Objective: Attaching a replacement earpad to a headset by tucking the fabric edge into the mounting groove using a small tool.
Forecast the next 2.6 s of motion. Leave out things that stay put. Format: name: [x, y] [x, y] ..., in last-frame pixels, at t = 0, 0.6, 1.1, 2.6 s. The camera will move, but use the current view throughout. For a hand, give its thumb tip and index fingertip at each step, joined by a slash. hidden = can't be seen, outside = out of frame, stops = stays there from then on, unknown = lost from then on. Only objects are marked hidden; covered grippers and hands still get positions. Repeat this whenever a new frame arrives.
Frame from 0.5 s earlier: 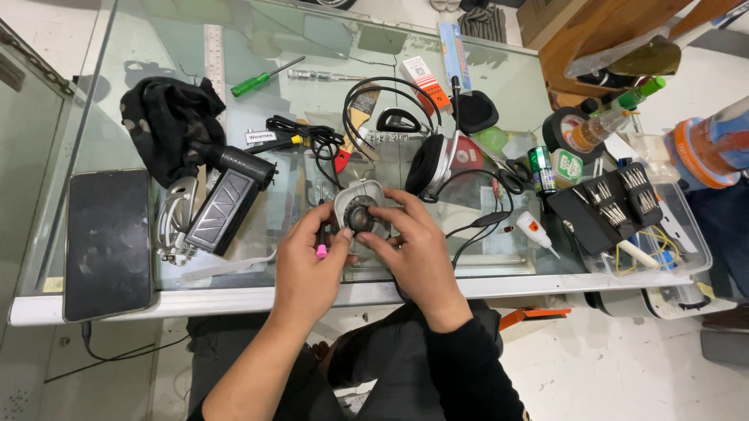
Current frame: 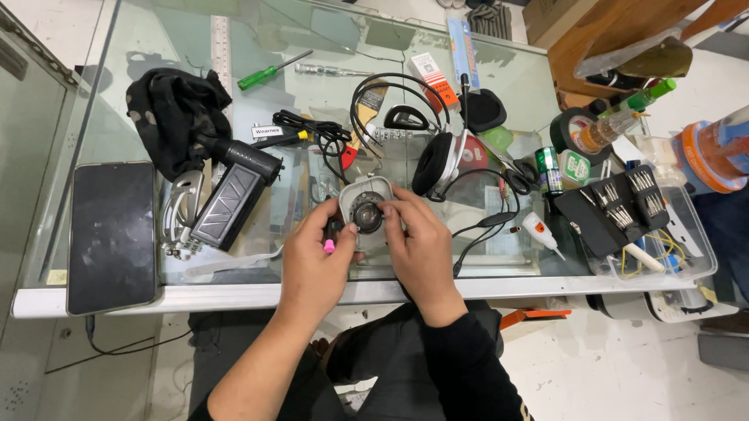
grey headset earcup housing: [365, 202] [366, 202] [368, 203] [376, 219]
round black speaker driver: [367, 216] [367, 215] [372, 214] [380, 226]
right hand: [391, 208]/[381, 203] [367, 226]/[379, 204] [376, 220]/[390, 218] [382, 220]/[383, 202]

